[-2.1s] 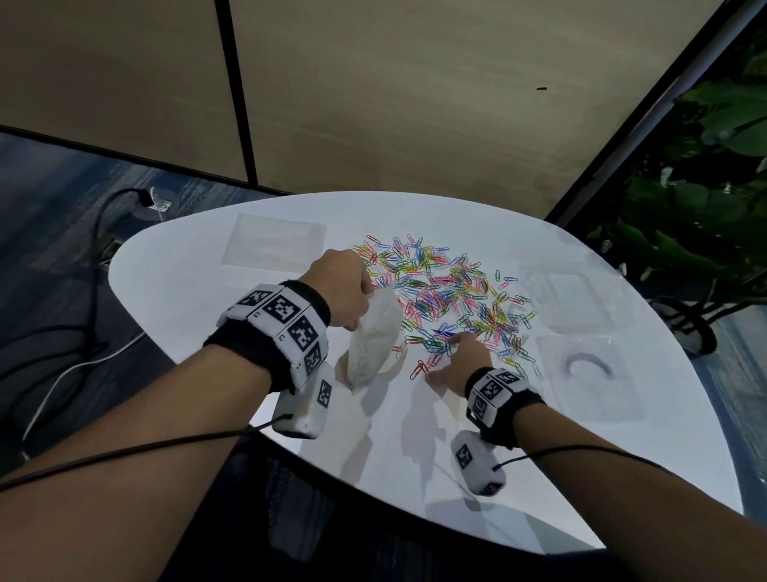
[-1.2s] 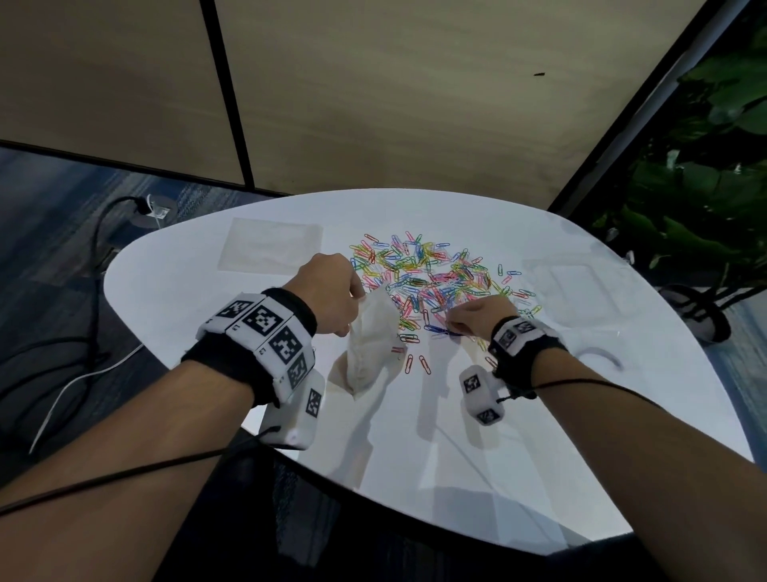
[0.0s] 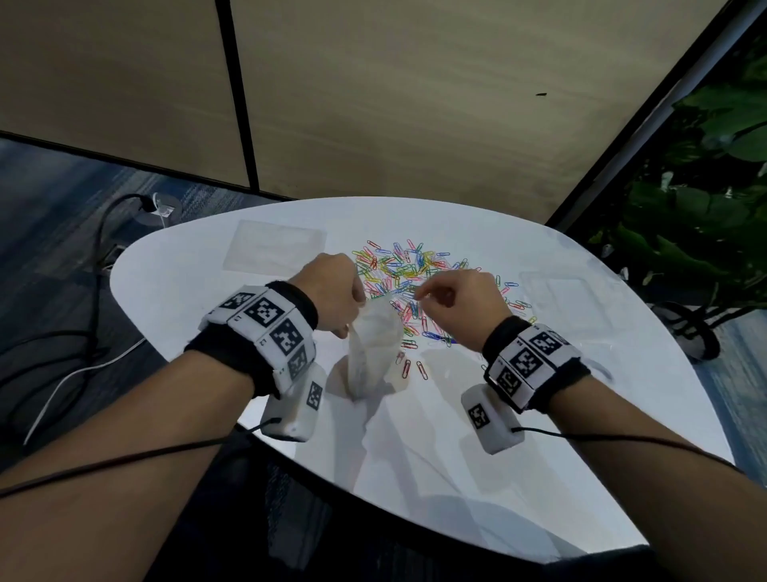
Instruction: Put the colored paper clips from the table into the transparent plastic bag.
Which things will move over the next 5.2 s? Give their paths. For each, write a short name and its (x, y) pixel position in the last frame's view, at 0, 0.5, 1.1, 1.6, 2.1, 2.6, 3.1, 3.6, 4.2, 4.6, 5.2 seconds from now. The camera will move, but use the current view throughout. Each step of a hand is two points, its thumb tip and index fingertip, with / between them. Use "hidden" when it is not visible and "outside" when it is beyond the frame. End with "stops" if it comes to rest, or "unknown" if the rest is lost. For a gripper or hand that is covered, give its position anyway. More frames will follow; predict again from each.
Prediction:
transparent plastic bag: (373, 346) (312, 336) (315, 336) (326, 338) (311, 351) (297, 332) (304, 336) (323, 336) (322, 348) (322, 335) (315, 334)
bunch of colored paper clips: hidden (398, 328) (391, 314) (359, 283) hidden hidden hidden hidden hidden hidden hidden
left hand: (346, 298)/(362, 304) (279, 293)/(301, 296) (287, 292)/(309, 299) (308, 294)/(327, 301) (299, 294)/(319, 305) (257, 292)/(280, 295) (276, 293)/(297, 297) (309, 301)/(324, 305) (319, 299)/(337, 311) (300, 285)/(318, 295) (300, 287)/(317, 296)
right hand: (426, 299)/(416, 298) (386, 346)/(403, 322) (397, 320)/(398, 317) (365, 286)/(357, 285) (329, 314)/(321, 311) (361, 361)/(349, 326) (400, 327)/(394, 331) (387, 281)/(382, 272) (340, 323)/(333, 317) (367, 290)/(352, 286) (407, 349)/(399, 321)

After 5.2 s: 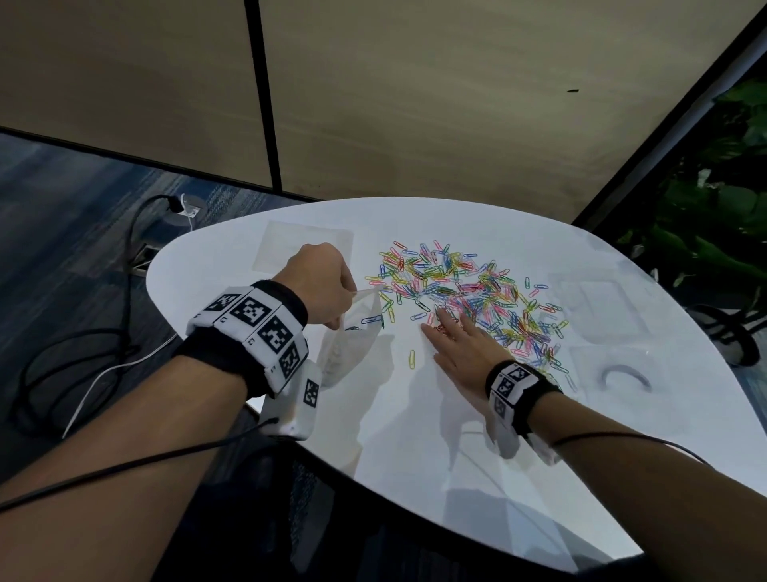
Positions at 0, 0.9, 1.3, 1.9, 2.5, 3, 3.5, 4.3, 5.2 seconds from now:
transparent plastic bag: (350, 337) (385, 341) (377, 335) (371, 342) (371, 336) (376, 339) (382, 340) (406, 345) (415, 349)
bunch of colored paper clips: hidden hidden hidden hidden hidden hidden hidden (538, 353) (509, 343)
left hand: (335, 289)/(351, 299) (372, 299)/(390, 307) (364, 296)/(383, 300) (366, 295)/(383, 301) (356, 298)/(378, 304) (368, 304)/(384, 313) (376, 307)/(396, 314) (401, 307)/(413, 317) (402, 313)/(424, 325)
right hand: (436, 352)/(428, 323) (429, 297)/(426, 292) (421, 314)/(414, 290) (396, 318)/(391, 310) (455, 377)/(427, 346) (483, 324)/(473, 329) (453, 286)/(445, 284) (537, 380)/(545, 340) (514, 348)/(509, 350)

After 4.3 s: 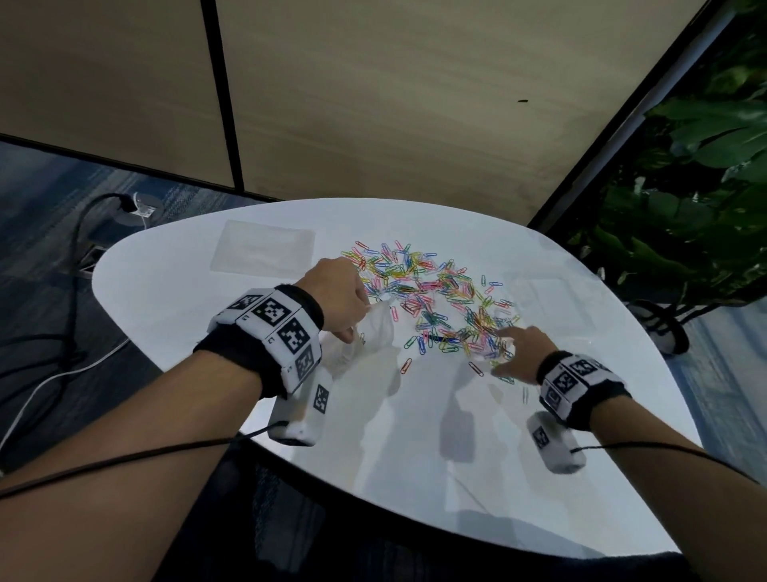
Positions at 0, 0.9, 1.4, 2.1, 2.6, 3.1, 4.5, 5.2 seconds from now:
transparent plastic bag: (362, 340) (371, 344) (372, 341) (358, 346) (361, 336) (348, 336) (345, 331) (341, 333)
bunch of colored paper clips: (491, 346) (465, 337) (441, 299) hidden hidden hidden hidden hidden
left hand: (356, 302)/(369, 312) (358, 309)/(380, 320) (363, 307)/(381, 318) (365, 304)/(382, 304) (350, 294)/(367, 298) (334, 291)/(349, 299) (323, 286)/(345, 293) (326, 286)/(342, 293)
right hand: (490, 371)/(498, 333) (470, 342)/(465, 344) (447, 292)/(441, 294) (390, 321)/(373, 318) (462, 385)/(490, 336) (439, 325)/(431, 320) (394, 281)/(386, 280) (420, 371)/(417, 333)

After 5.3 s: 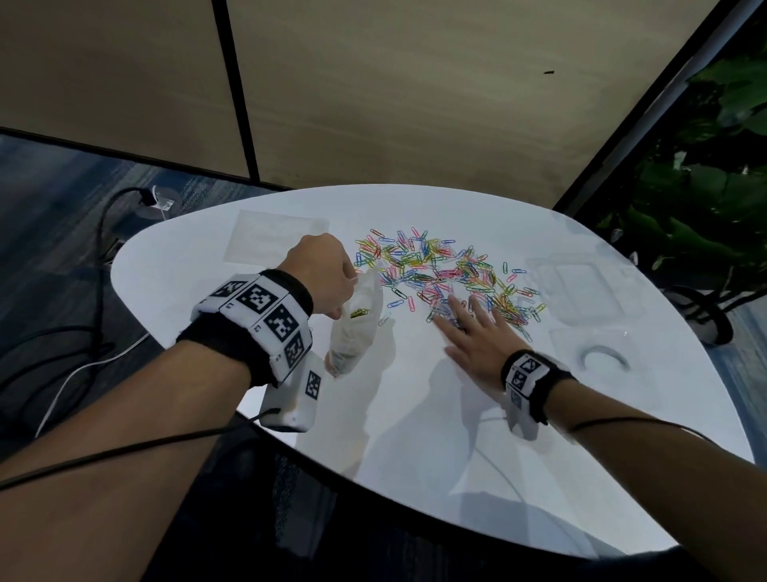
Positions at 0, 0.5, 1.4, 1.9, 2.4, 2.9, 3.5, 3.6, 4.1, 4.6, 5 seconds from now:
transparent plastic bag: (355, 323) (360, 324) (386, 323) (379, 322) (378, 325) (382, 324) (396, 327) (394, 327) (385, 330) (385, 321) (384, 320)
bunch of colored paper clips: hidden hidden hidden (489, 321) (489, 297) (493, 302) (439, 268) (419, 287) hidden hidden hidden
left hand: (338, 277)/(355, 284) (344, 284)/(361, 288) (375, 283)/(391, 286) (365, 280)/(386, 287) (365, 282)/(382, 290) (370, 284)/(389, 292) (395, 283)/(407, 290) (392, 282)/(403, 290) (387, 283)/(400, 284) (371, 278)/(390, 286) (375, 281)/(391, 285)
right hand: (447, 344)/(439, 312) (477, 320)/(466, 323) (431, 280)/(422, 273) (454, 339)/(520, 313) (481, 302)/(498, 305) (497, 303)/(501, 312) (447, 255)/(437, 255) (427, 272)/(419, 276) (414, 295)/(394, 288) (493, 269)/(496, 254) (479, 299)/(479, 291)

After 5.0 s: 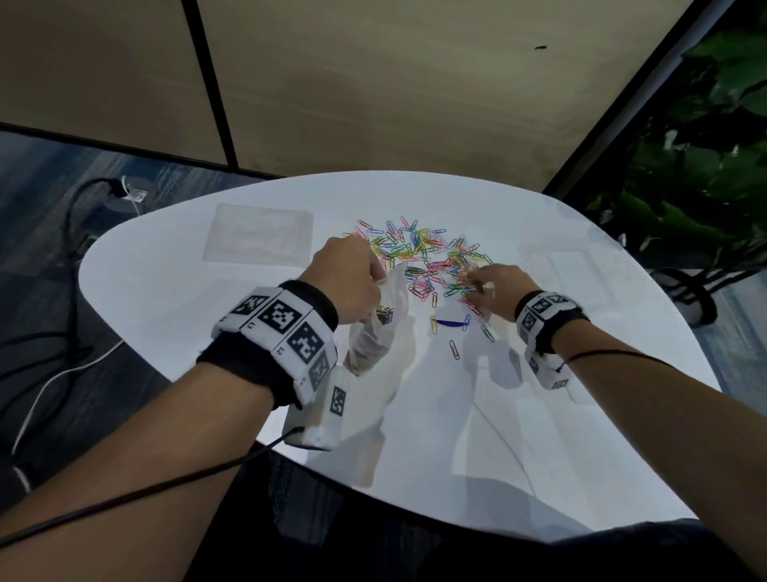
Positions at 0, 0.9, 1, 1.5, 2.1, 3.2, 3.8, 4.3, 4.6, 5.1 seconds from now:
bunch of colored paper clips: hidden hidden hidden hidden (466, 289) (379, 303) hidden hidden hidden hidden
bunch of colored paper clips: hidden hidden hidden hidden hidden hidden hidden (472, 305) (445, 280) (424, 281)
left hand: (365, 281)/(382, 284) (378, 280)/(388, 281) (374, 281)/(385, 282) (360, 280)/(377, 285) (358, 279)/(376, 283) (363, 281)/(377, 284) (348, 278)/(367, 278) (343, 278)/(362, 283) stops
right hand: (472, 292)/(472, 282) (397, 295)/(391, 285) (395, 304)/(385, 295) (505, 291)/(518, 274) (476, 293)/(464, 293) (383, 293)/(379, 291) (384, 293)/(362, 300) (458, 346)/(483, 298) (434, 291)/(457, 271) (431, 282)/(425, 286)

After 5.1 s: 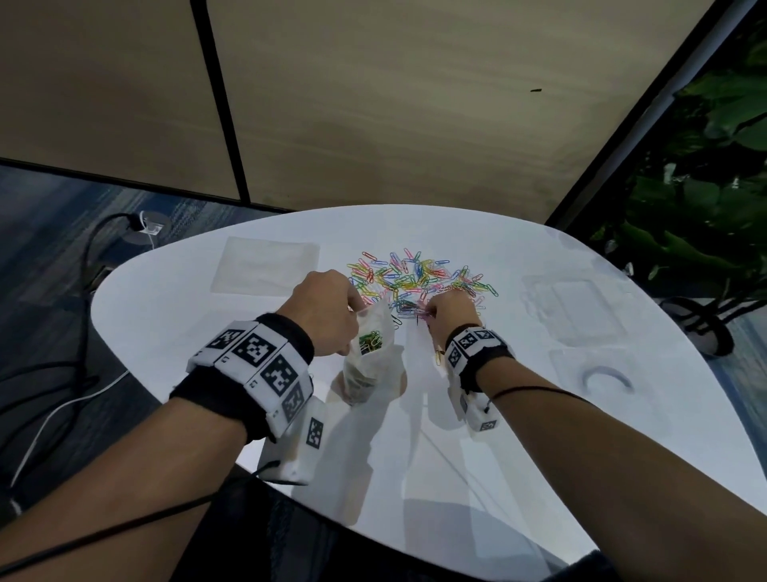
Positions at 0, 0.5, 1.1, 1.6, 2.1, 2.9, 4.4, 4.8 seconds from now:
bunch of colored paper clips: (428, 312) (417, 281) hidden hidden hidden hidden hidden hidden
bunch of colored paper clips: hidden hidden hidden hidden hidden hidden (403, 320) (440, 312)
left hand: (345, 312)/(363, 316) (352, 312)/(369, 312) (357, 304)/(369, 306) (350, 307)/(366, 311) (352, 309)/(366, 309) (358, 312)/(371, 317) (324, 308)/(340, 307) (332, 306)/(347, 306)
right hand: (435, 313)/(429, 317) (417, 275)/(406, 271) (392, 309)/(376, 307) (458, 282)/(465, 264) (458, 298)/(465, 296) (377, 323)/(372, 323) (415, 324)/(401, 312) (441, 321)/(439, 319)

